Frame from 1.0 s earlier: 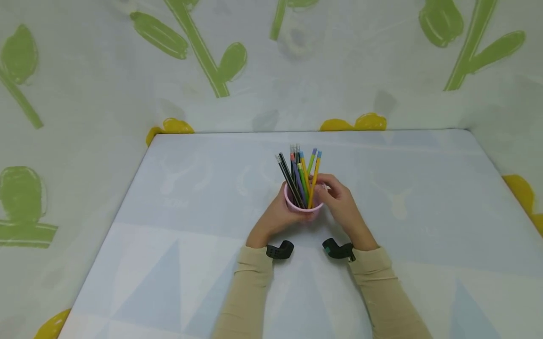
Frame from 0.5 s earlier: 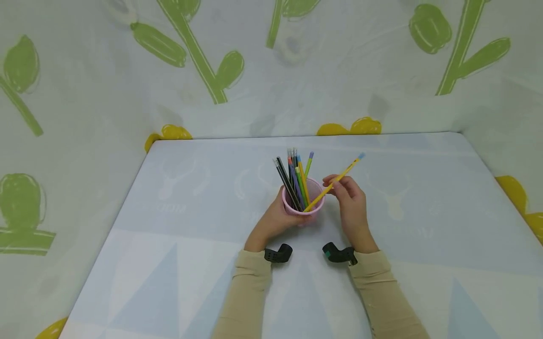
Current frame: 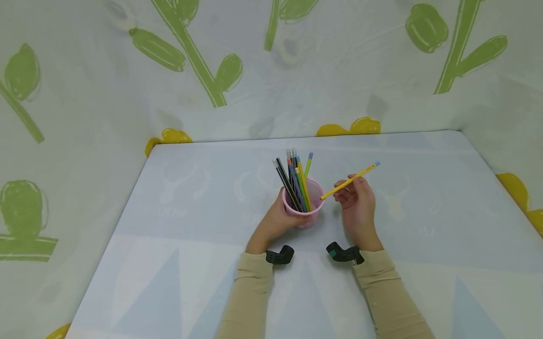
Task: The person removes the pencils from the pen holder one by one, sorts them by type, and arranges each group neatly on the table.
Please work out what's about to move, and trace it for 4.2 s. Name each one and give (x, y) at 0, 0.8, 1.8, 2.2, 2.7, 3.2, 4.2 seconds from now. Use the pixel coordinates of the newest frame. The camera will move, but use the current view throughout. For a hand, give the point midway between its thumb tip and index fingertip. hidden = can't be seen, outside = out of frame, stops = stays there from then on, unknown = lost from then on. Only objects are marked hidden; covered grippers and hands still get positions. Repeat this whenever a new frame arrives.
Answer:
yellow pencil with blue eraser: (350, 181) (351, 185) (339, 195) stops
left hand: (302, 204) (303, 205) (303, 205) (303, 205) (303, 205) (302, 206) (292, 192)
right hand: (351, 178) (347, 179) (338, 191) (337, 188) (339, 182) (323, 180) (296, 184)

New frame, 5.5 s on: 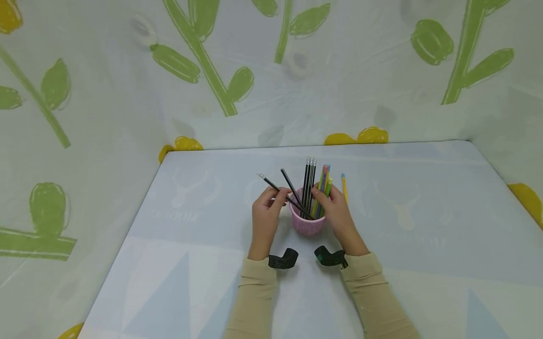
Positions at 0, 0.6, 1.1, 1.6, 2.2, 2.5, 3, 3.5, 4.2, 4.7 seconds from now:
black striped pencil: (283, 194) (255, 193) (247, 199) (254, 203) (261, 206) (263, 207) (278, 199) stops
left hand: (286, 191) (247, 186) (238, 187) (252, 192) (262, 197) (262, 201) (267, 196) (286, 202) (312, 198) (317, 196)

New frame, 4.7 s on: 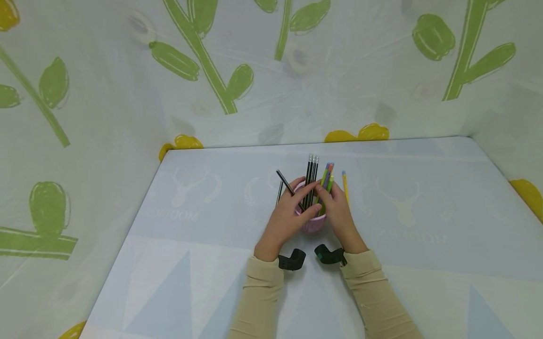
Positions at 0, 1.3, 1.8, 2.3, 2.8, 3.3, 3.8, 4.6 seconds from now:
green pencil: hidden (334, 193) (346, 188) (368, 187) (337, 201) (332, 205) (345, 204) (352, 199)
right hand: (316, 183) (332, 185) (351, 178) (377, 171) (336, 183) (328, 190) (342, 189) (350, 190)

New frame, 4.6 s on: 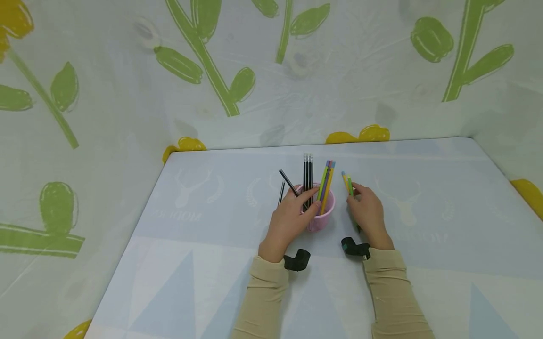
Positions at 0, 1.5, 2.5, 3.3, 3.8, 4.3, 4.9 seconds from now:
green pencil: (353, 199) (342, 219) stops
right hand: (351, 190) (330, 183) (317, 189) stops

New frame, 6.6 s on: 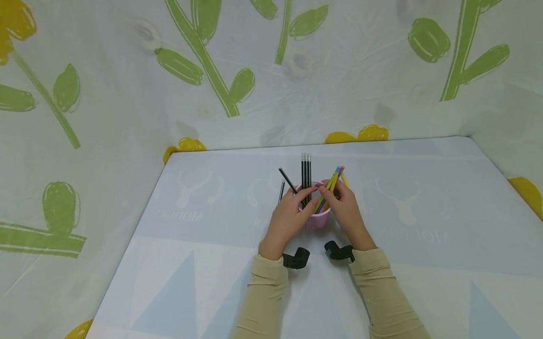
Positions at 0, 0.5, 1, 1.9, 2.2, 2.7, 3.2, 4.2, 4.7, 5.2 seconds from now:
black striped pencil: (293, 188) (293, 188) (293, 188) (293, 188) (293, 188) (295, 183) (286, 183) (254, 182) (256, 188) (263, 201)
left hand: (316, 194) (315, 194) (316, 194) (315, 194) (315, 194) (314, 193) (298, 184) (249, 175) (256, 186) (264, 197)

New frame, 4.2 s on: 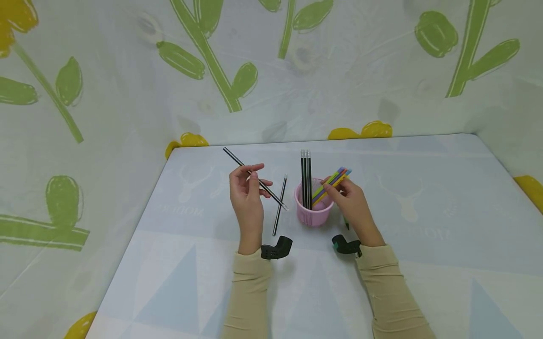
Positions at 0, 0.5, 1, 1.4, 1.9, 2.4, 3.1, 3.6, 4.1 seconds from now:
black striped pencil: (255, 178) (258, 185) (265, 197) (268, 203) (275, 202) stops
yellow pencil with blue eraser: (332, 187) (332, 187) (332, 187) (332, 187) (332, 187) (332, 187) (332, 187) (335, 186) (344, 183)
left hand: (251, 171) (258, 182) (266, 193) (269, 200) (271, 197) (277, 186) (314, 187) stops
right hand: (323, 183) (324, 183) (324, 183) (324, 183) (323, 183) (324, 183) (324, 184) (327, 180) (337, 173)

